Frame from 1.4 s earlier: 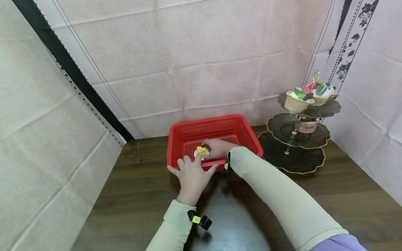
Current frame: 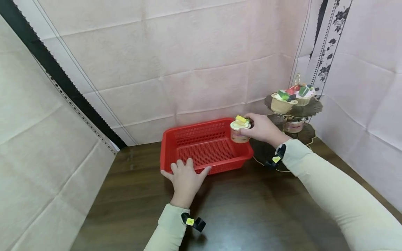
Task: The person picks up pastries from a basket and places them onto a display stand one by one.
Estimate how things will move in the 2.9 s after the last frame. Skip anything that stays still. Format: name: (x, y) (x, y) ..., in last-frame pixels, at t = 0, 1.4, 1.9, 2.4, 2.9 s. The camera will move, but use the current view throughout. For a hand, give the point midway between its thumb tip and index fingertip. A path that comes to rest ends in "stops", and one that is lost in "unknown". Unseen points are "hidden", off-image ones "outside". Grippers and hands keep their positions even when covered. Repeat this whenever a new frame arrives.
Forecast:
small cream cake with yellow topping: (240, 130) (276, 130) (279, 130) stops
right hand: (239, 126) (280, 124) (284, 123) (284, 126) (289, 133)

